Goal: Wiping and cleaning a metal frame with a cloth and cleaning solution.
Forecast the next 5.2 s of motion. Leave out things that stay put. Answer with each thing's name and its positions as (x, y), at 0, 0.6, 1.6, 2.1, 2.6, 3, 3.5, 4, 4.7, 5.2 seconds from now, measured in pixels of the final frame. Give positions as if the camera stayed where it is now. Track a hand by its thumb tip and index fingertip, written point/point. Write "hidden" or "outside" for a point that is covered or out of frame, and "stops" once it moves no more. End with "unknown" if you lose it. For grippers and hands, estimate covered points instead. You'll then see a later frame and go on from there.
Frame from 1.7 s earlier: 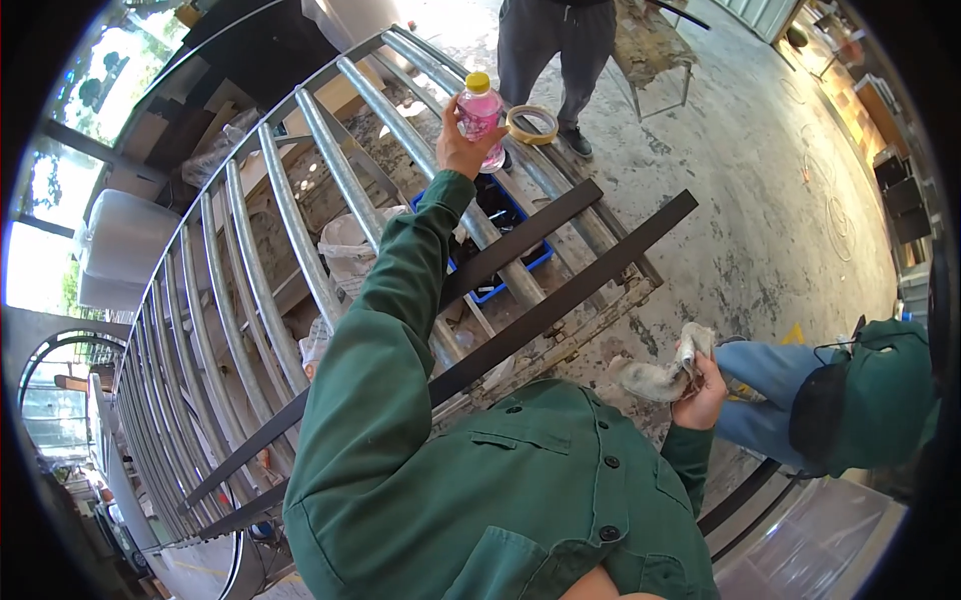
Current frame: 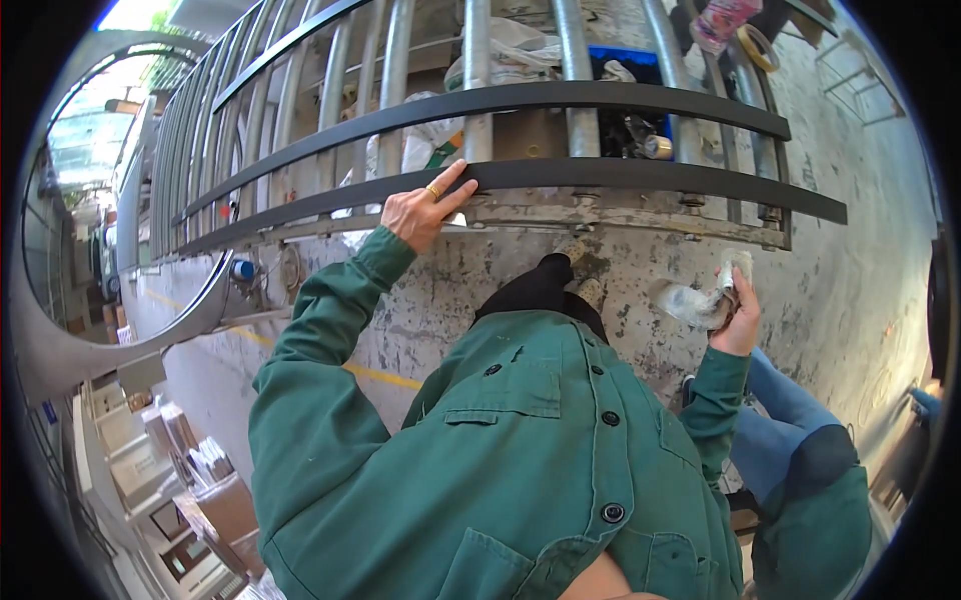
dirty white cloth: (703, 300) (572, 278) (408, 287) (394, 276) (392, 214) (416, 198) (454, 198) (513, 195) (405, 200) (457, 190)
left hand: (448, 210)/(475, 185) (343, 225)/(348, 209) (333, 210)/(346, 182) (330, 211)/(341, 179) (349, 192)/(358, 177) (347, 192)/(355, 182) stops
right hand: (742, 271)/(732, 261) (602, 249)/(604, 238) (419, 282)/(435, 269) (405, 271)/(417, 258) (376, 222)/(387, 215) (399, 203)/(409, 205) (438, 196)/(445, 200) (484, 193)/(497, 196) (384, 208)/(396, 202) (438, 194)/(454, 198)

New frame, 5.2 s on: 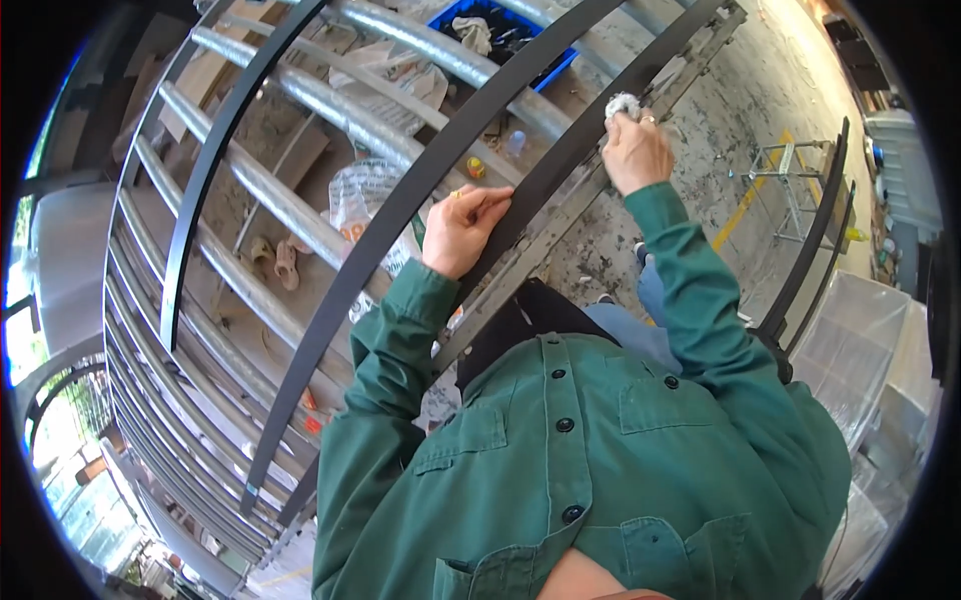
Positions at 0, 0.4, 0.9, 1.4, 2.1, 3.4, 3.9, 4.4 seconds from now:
dirty white cloth: (622, 108) (516, 250) (548, 202) (459, 305) (467, 306) (600, 144) (567, 190) (555, 208)
left hand: (505, 207)/(506, 193) (512, 189)/(510, 182) (459, 228)/(449, 220) (444, 286)/(442, 276) (447, 281)/(438, 273) (438, 288)/(436, 281) (442, 288)/(440, 281) (453, 283)/(442, 278)
right hand: (609, 124)/(615, 123) (509, 279)/(509, 265) (538, 221)/(545, 214) (465, 340)/(464, 323) (479, 332)/(471, 321) (595, 154)/(600, 148) (556, 208)/(559, 203) (544, 224)/(548, 218)

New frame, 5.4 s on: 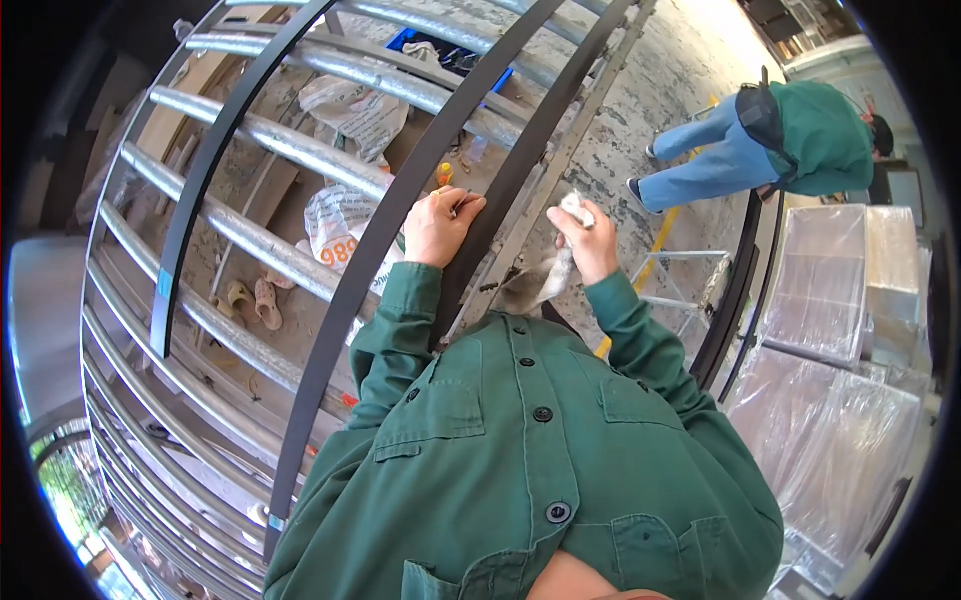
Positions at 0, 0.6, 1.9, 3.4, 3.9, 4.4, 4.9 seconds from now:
dirty white cloth: (557, 252) (531, 233) (544, 194) (567, 169) (559, 166) (570, 170) (576, 168)
left hand: (482, 203)/(473, 206) (476, 206)/(471, 202) (480, 209)/(466, 213) (484, 207)/(469, 213) (522, 145)/(518, 136) stops
right hand: (553, 214)/(559, 210) (515, 191)/(519, 199) (518, 182)/(523, 190) (559, 107)/(565, 116) (551, 106)/(557, 115) (570, 100)/(574, 109) (578, 91)/(582, 99)

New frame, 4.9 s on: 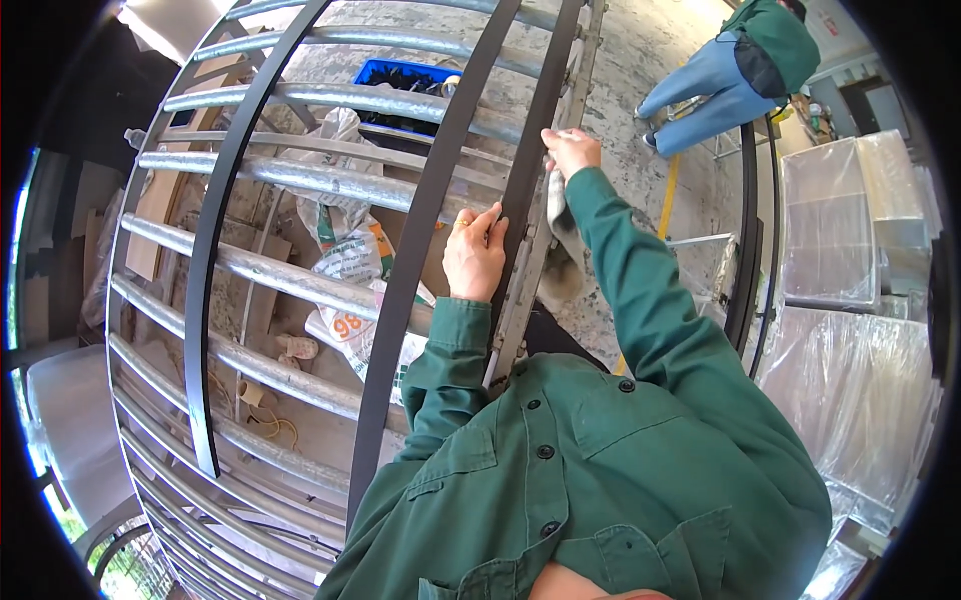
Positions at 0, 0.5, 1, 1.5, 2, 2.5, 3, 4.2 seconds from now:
dirty white cloth: (559, 217) (554, 201) (550, 191) (556, 179) (565, 153) (565, 136) (561, 125) (574, 209)
right hand: (542, 133)/(549, 138) (535, 140)/(542, 144) (532, 138)/(537, 142) (539, 119)/(545, 121) (552, 91)/(557, 95) (552, 78)/(556, 83) (552, 68)/(556, 72) (539, 189)/(553, 178)

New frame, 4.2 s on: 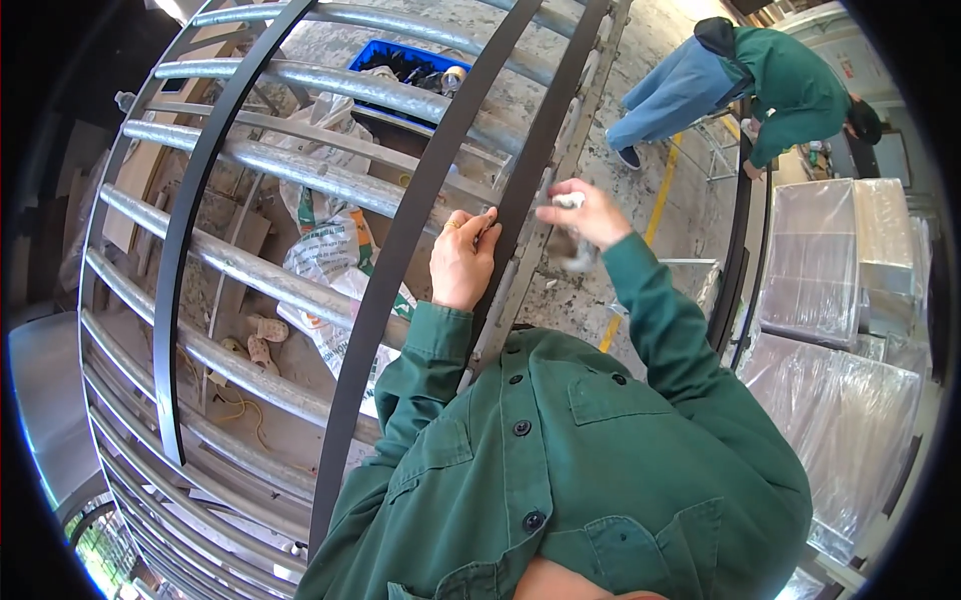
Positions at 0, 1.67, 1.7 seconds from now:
dirty white cloth: (572, 228) (578, 198) (578, 176)
left hand: (497, 228)/(494, 216) (481, 207)/(480, 209) (483, 205)/(481, 208)
right hand: (540, 203)/(555, 192) (565, 182)/(551, 172) (575, 139)/(559, 127)

